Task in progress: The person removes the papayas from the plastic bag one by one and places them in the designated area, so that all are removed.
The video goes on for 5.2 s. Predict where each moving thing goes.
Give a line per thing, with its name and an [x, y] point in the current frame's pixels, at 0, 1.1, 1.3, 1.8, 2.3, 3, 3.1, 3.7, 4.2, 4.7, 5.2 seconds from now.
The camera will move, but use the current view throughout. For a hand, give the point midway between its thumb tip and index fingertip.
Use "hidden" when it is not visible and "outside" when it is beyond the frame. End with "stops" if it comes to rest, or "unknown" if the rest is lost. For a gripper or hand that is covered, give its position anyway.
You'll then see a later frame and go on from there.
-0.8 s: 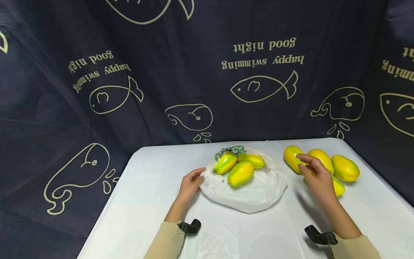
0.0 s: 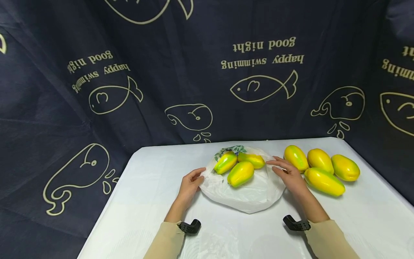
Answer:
small yellow-green papaya: [241, 174] [241, 174] [241, 174] [241, 174] [241, 174] [241, 173] [241, 173] [241, 173] [240, 174] [234, 169] [216, 158]
left hand: [205, 174] [204, 172] [201, 170] [209, 162] [228, 164] [239, 169] [240, 170] [240, 172] [239, 172] [232, 168] [213, 158]

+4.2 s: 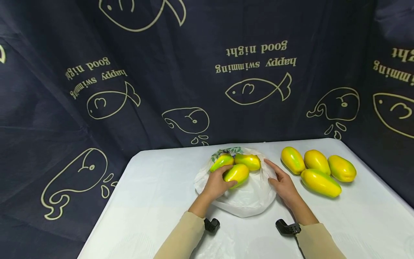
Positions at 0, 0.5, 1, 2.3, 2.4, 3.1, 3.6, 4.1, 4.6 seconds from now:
small yellow-green papaya: [236, 176] [230, 171] [212, 161] [174, 167] [173, 167] stops
left hand: [236, 174] [228, 170] [209, 161] [172, 167] [171, 167] [167, 169] [167, 169] [169, 161] [185, 151]

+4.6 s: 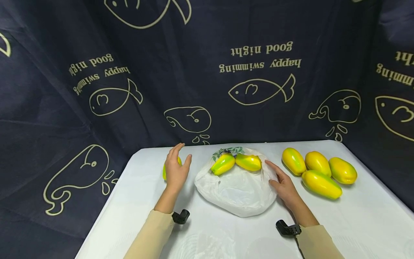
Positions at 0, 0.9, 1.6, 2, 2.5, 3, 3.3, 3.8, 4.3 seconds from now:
small papaya with green streak: [223, 164] [223, 164] [222, 164] [222, 164] [222, 164] [222, 164] [221, 163] [219, 162] [209, 159]
left hand: [187, 150] [219, 159] [219, 162] [220, 163] [219, 163] [218, 164] [217, 164] [213, 162] [203, 159]

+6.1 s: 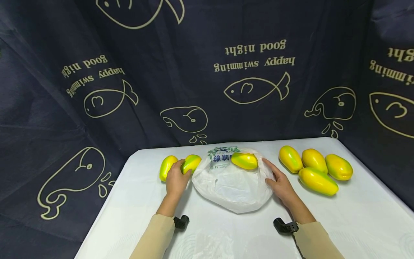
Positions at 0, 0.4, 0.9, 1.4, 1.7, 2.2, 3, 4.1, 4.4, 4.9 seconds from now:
left hand: [187, 166] [188, 165] [194, 160] [210, 156] [223, 158] [236, 159] [240, 158] [239, 162] [239, 163] [236, 162]

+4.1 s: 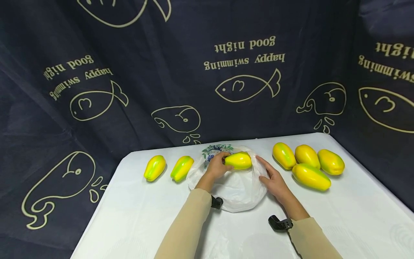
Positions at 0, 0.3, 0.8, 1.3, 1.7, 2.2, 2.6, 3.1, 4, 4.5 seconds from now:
small yellow-green papaya: [238, 160] [237, 162] [234, 161] [228, 163] [214, 165] [201, 170] [186, 175] [172, 184] [168, 189] [168, 189]
left hand: [233, 161] [232, 161] [229, 161] [221, 163] [207, 165] [191, 172] [177, 177] [163, 186] [159, 191] [161, 191]

